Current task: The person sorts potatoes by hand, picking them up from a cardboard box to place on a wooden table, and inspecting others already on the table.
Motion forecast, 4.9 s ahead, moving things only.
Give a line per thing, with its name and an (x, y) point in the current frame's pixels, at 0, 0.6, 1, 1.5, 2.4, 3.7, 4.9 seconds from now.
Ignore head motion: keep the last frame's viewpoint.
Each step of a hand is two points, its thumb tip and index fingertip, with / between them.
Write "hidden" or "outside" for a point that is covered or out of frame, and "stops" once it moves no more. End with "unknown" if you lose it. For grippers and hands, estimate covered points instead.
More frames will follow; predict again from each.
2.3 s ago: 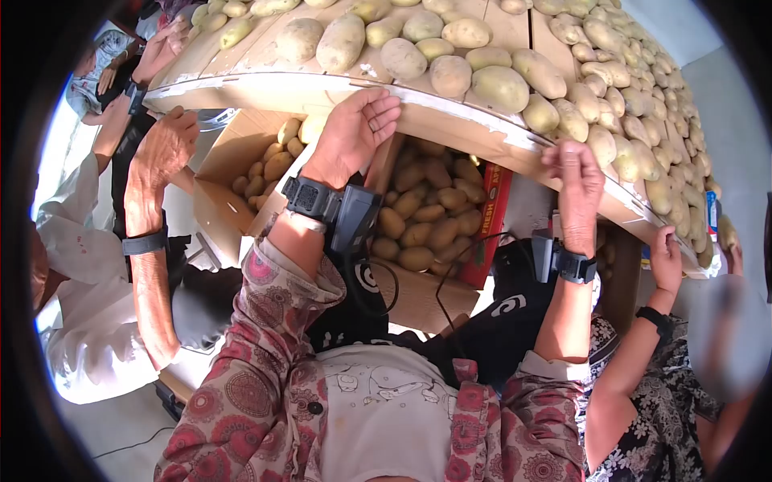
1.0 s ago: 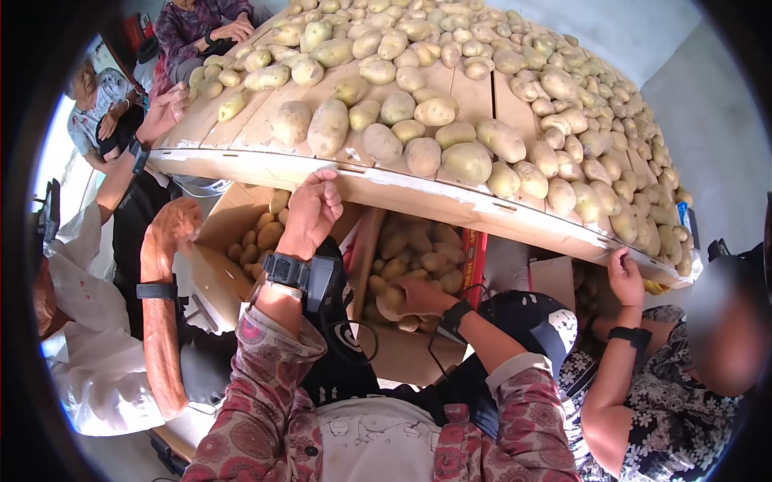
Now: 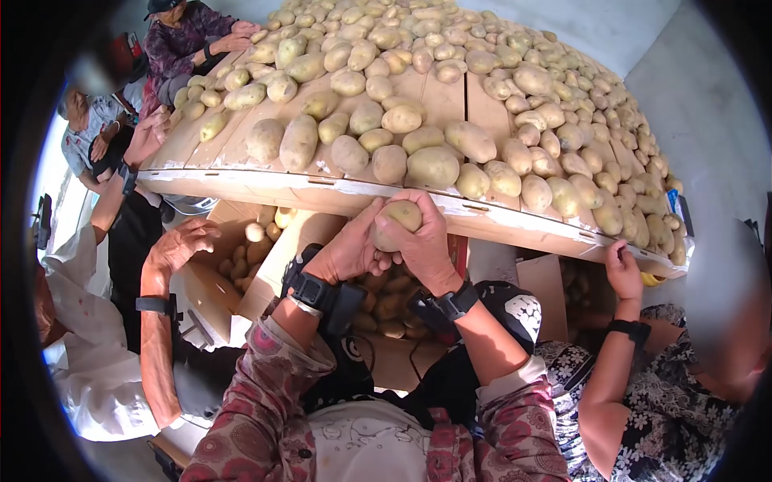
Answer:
large oval potato: (397, 224) (385, 218) (377, 210) (370, 221) hidden hidden hidden
left hand: (374, 198)/(407, 228) (365, 195)/(391, 203) (366, 199)/(378, 187) (350, 187)/(376, 208) (331, 185)/(340, 189) (306, 191)/(313, 191) (378, 220)/(392, 232)
right hand: (381, 220)/(394, 205) (367, 233)/(387, 196) (372, 238)/(388, 200) (370, 243)/(374, 205) (500, 120)/(509, 107) (412, 304)/(402, 295) (444, 204)/(423, 202)

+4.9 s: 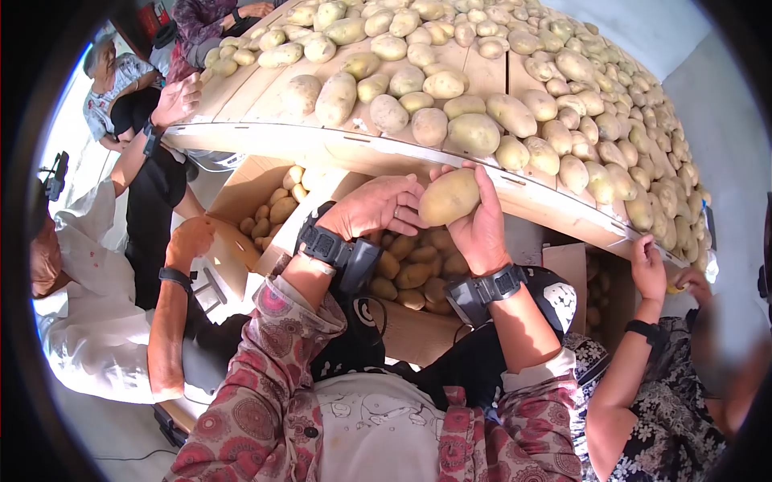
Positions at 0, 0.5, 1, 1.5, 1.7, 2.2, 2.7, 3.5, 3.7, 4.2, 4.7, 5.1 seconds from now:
long yellow potato: (450, 198) (423, 183) (415, 180) (380, 51) (386, 50) stops
small yellow potato: hidden hidden hidden hidden hidden hidden hidden hidden (421, 252) (446, 192) (479, 164) (456, 149)
left hand: (415, 177)/(428, 193) (401, 149)/(419, 171) (416, 198)/(418, 152) (394, 57)/(362, 39) (396, 63)/(370, 43) (359, 115)/(370, 116) (364, 139)/(370, 139) (351, 119)/(355, 119) (353, 119)/(356, 119) (394, 143)/(401, 156) (456, 154)/(477, 168) (446, 162)/(445, 132)
right hand: (485, 167)/(464, 163) (460, 168)/(438, 159) (449, 170)/(444, 165) (466, 176)/(444, 181) (467, 184)/(437, 192) (482, 174)/(453, 184) (456, 219)/(454, 221) (435, 254)/(438, 234) (426, 263)/(425, 246) (456, 155)/(443, 157) (510, 136)/(477, 134) (492, 142)/(476, 130)

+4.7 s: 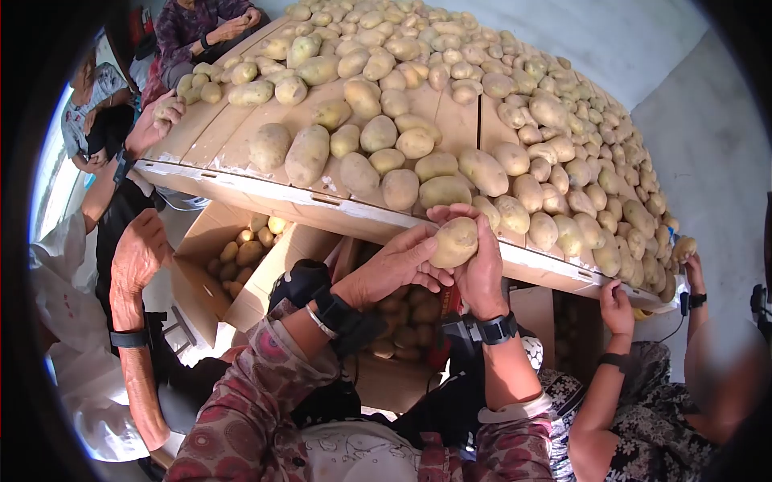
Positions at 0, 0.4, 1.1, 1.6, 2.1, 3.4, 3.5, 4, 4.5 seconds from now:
small yellow potato: (454, 242) (432, 227) (475, 121) (454, 138) stops
oval tan potato: hidden hidden hidden hidden hidden hidden hidden (412, 319) (461, 252)
left hand: (431, 235)/(451, 243) (421, 243)/(420, 209) (371, 213)/(372, 202) (345, 199)/(348, 192) (355, 217)/(361, 217) (367, 210)/(372, 208) (366, 207)/(371, 205) (361, 207)/(367, 204) (405, 259)/(423, 216)
right hand: (486, 214)/(453, 211) (467, 220)/(451, 204) (470, 121)/(476, 105) (454, 116)/(451, 112) (397, 303)/(396, 292) (352, 309)/(353, 296) (355, 315)/(358, 302) (408, 332)/(416, 322) (499, 228)/(444, 224)

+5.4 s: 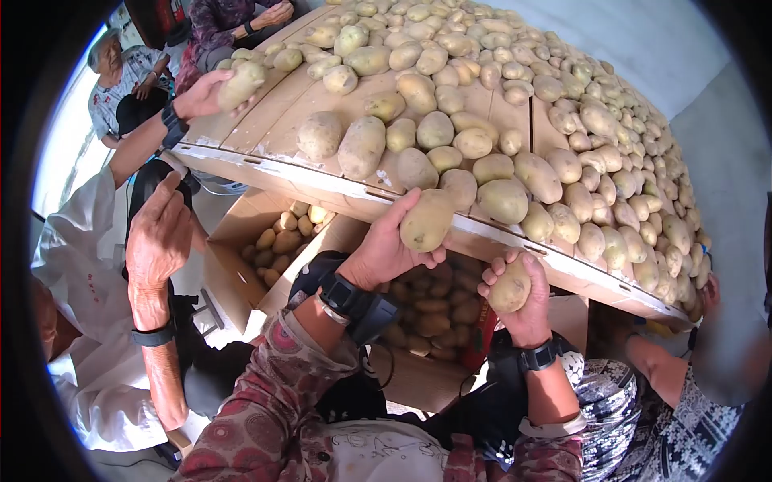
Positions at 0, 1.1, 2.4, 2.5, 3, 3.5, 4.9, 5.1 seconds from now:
oval yellow potato: (427, 221) (422, 198) (552, 142) (576, 123) hidden hidden hidden hidden
oval tan potato: (510, 287) (545, 123) hidden hidden hidden hidden hidden hidden
long potato with a dark spot: hidden hidden hidden hidden hidden hidden (428, 290) (468, 278)
left hand: (410, 188)/(448, 213) (409, 201)/(421, 171) (406, 186)/(434, 149) (398, 179)/(436, 150) (379, 164)/(410, 146) (353, 165)/(377, 162) (393, 178)/(406, 211) (426, 214)/(433, 254)
right hand: (532, 252)/(513, 259) (540, 129)/(549, 115) (568, 129)/(562, 134) (589, 112)/(587, 120) (572, 132)/(569, 133) (577, 197)/(561, 205) (430, 283)/(416, 278) (512, 243)/(453, 248)

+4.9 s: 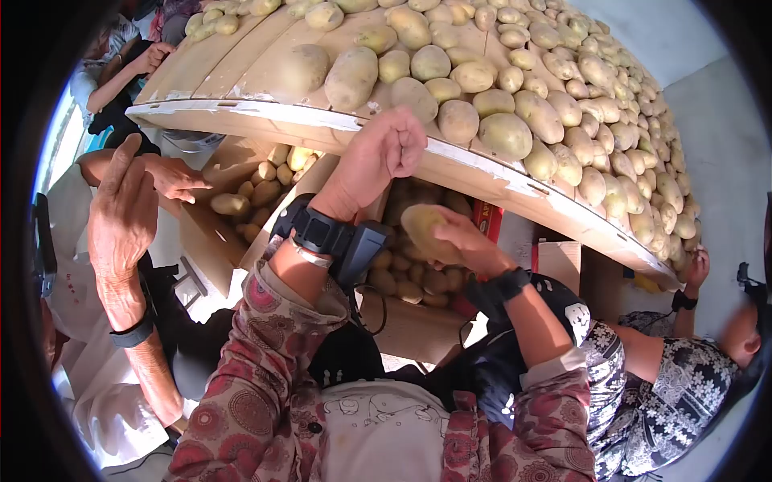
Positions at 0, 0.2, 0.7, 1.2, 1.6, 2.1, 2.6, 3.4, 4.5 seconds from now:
long potato with a dark spot: (431, 233) (480, 218) (457, 210) (458, 211) (460, 212) (465, 226) (462, 230) (450, 223) (441, 263)
left hand: (400, 104)/(415, 142) (436, 146)/(441, 191) (451, 167)/(458, 196) (452, 173)/(461, 194) (452, 182)/(465, 183) (471, 184)/(470, 194) (469, 164)/(469, 198) (454, 154)/(465, 180) (432, 253)/(438, 253)
right hand: (435, 224)/(416, 220) (529, 181)/(462, 185) (530, 166)/(460, 174) (535, 168)/(462, 177) (550, 169)/(485, 170) (534, 170)/(481, 174) (511, 177)/(464, 194) (478, 196)/(433, 195) (418, 297)/(444, 245)

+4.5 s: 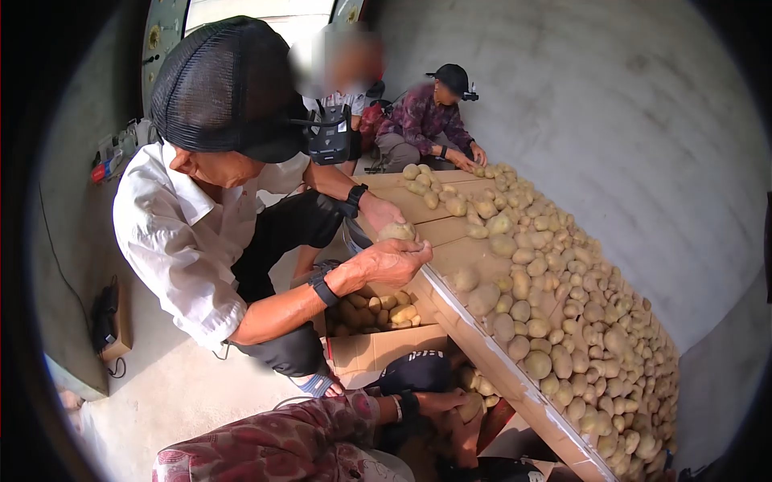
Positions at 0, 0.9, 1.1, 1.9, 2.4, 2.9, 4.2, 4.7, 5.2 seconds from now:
long potato with a dark spot: (470, 406) (508, 420) (552, 439) (563, 320) (548, 304) hidden hidden hidden hidden
smooth oblong potato: hidden hidden hidden hidden hidden hidden hidden (469, 411) (490, 436)
left hand: (471, 397)/(470, 403) (465, 374)/(475, 382) (468, 374)/(478, 380) (464, 348)/(469, 341) (468, 349)/(470, 343) (472, 346)/(475, 344) (485, 329)/(487, 332) (500, 353)/(501, 356) (491, 407)/(500, 403)
right hand: (452, 412)/(477, 399) (519, 427)/(504, 412) (565, 448)/(551, 429) (562, 314)/(571, 314) (551, 314)/(556, 308) (551, 342)/(544, 343) (438, 416)/(442, 412) (486, 400)/(466, 400) (516, 426)/(494, 422)

